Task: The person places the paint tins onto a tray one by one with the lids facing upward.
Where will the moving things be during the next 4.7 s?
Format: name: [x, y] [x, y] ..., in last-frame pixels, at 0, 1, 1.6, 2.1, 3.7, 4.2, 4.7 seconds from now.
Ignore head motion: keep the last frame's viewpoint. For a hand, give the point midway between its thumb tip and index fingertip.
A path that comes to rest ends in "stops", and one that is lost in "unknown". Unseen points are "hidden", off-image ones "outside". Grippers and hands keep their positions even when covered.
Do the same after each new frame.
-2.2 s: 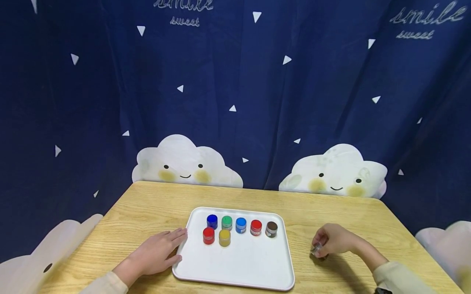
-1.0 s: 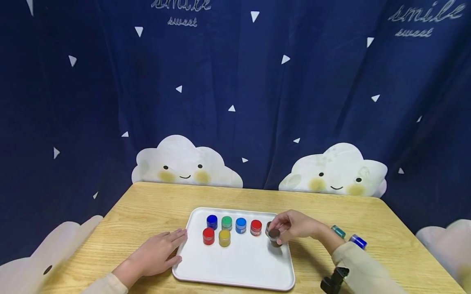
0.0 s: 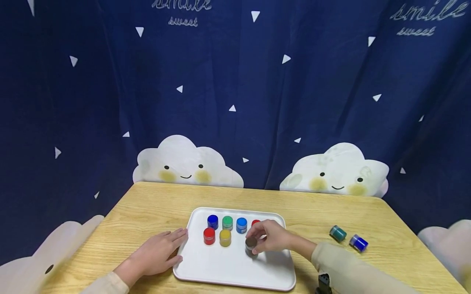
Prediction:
brown paint tin: [252, 246] [241, 239] stops
right hand: [253, 246] [242, 239] [256, 234] [287, 225] [334, 224] unknown

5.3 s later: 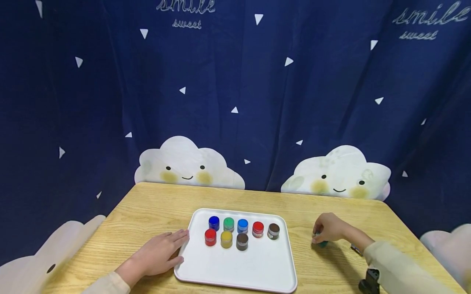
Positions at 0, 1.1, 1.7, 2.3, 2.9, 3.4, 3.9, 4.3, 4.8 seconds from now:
dark green paint tin: [320, 240] [293, 246] [280, 251] [263, 246] [258, 244] stops
right hand: [315, 238] [290, 244] [278, 250] [262, 244] [258, 242] [262, 239] [291, 241] [317, 234] [341, 231]

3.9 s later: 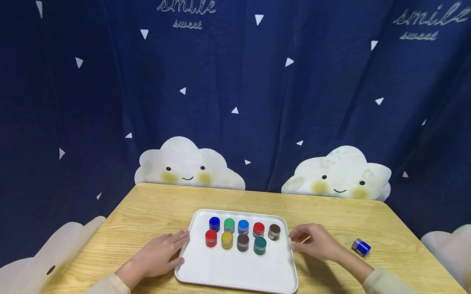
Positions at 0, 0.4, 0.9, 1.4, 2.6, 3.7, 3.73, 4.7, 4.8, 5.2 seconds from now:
dark blue paint tin: [361, 247] [361, 247] [361, 247] [361, 247] [356, 247] [322, 244] [321, 244] [288, 241] [285, 240] [276, 241]
right hand: [292, 242] [318, 235] [342, 232] [353, 236] [349, 244] [318, 242] [316, 242] [286, 240] [282, 239] [275, 239]

